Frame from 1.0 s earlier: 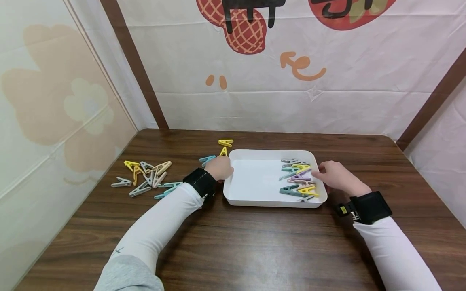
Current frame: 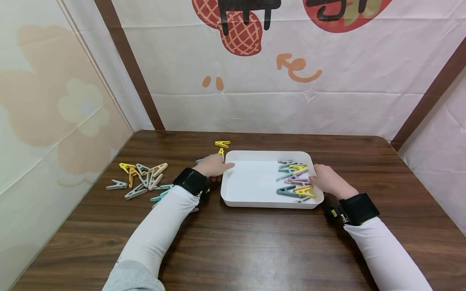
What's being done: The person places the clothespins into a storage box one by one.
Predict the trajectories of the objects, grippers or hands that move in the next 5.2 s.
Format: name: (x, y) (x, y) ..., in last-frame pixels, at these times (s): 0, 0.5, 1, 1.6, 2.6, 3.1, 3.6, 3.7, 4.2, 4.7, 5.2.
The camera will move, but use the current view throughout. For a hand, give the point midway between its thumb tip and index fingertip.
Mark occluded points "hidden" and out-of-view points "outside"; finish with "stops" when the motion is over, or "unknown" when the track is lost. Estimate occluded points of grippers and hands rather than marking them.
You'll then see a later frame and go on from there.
yellow clothespin: (221, 152) (221, 152) (223, 155) (225, 151) (255, 149) (270, 161) (278, 163) stops
left hand: (218, 169) (209, 148) (213, 152) (211, 155) (239, 152) (254, 159) (263, 162) (264, 163) (262, 158) (231, 136) (218, 138)

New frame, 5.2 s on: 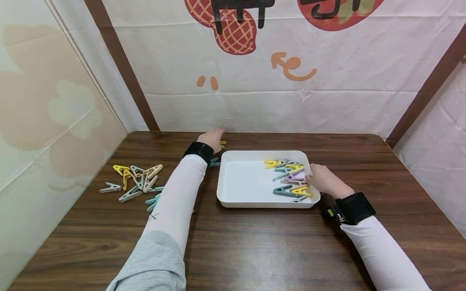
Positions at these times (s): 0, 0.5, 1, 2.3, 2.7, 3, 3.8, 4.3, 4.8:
yellow clothespin: (222, 145) (223, 144) (223, 145) (238, 132) (260, 153) hidden hidden (261, 164) (261, 164)
left hand: (213, 138) (211, 144) (213, 145) (231, 135) (249, 155) (254, 163) (256, 161) (250, 158) (215, 146)

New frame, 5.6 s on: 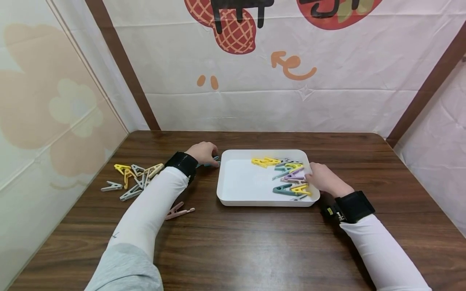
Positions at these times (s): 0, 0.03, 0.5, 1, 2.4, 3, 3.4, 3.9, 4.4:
light blue clothespin: (216, 158) (216, 158) (217, 156) (226, 143) hidden (271, 171) stops
left hand: (209, 159) (209, 160) (210, 158) (220, 145) (264, 168) (264, 166) (246, 155) (208, 151) (193, 157)

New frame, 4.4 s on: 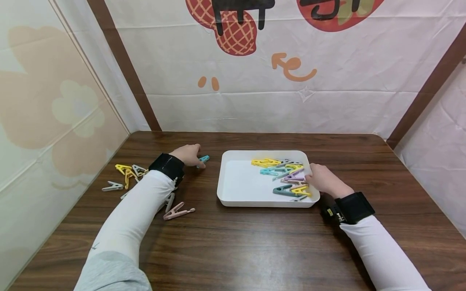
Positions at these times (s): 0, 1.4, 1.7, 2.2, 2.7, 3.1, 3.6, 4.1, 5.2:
light blue clothespin: (203, 159) (244, 154) (257, 167) (264, 173) (268, 175) stops
pink clothespin: (177, 212) (177, 212) (177, 212) (177, 212) (177, 212) (177, 212) (177, 212) (177, 212) (188, 211)
left hand: (193, 157) (231, 157) (244, 170) (249, 179) (253, 180) (257, 179) (255, 175) (216, 167) (176, 209)

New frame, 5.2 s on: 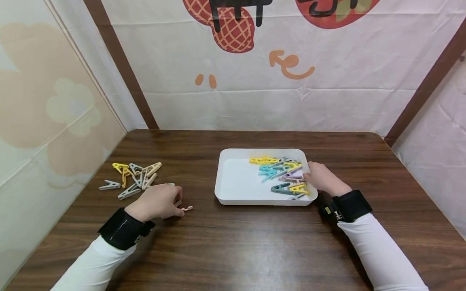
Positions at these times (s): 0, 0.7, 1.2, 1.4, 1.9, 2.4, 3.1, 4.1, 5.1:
pink clothespin: (181, 209) (190, 190) (224, 168) (240, 171) (262, 184) (265, 183) (261, 180) (254, 176) (254, 176)
left hand: (172, 208) (181, 189) (215, 169) (229, 173) (249, 184) (252, 180) (252, 176) (244, 169) (155, 197)

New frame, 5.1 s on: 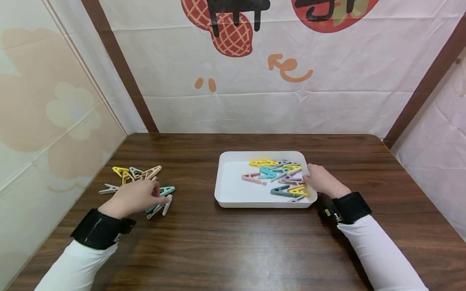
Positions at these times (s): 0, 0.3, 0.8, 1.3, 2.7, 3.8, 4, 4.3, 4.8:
gray clothespin: (163, 206) (163, 206) (166, 202) (167, 206) (255, 186) (278, 187) (278, 187) (272, 187) (272, 187)
left hand: (155, 200) (154, 208) (154, 210) (155, 214) (238, 190) (258, 189) (258, 189) (256, 184) (223, 170)

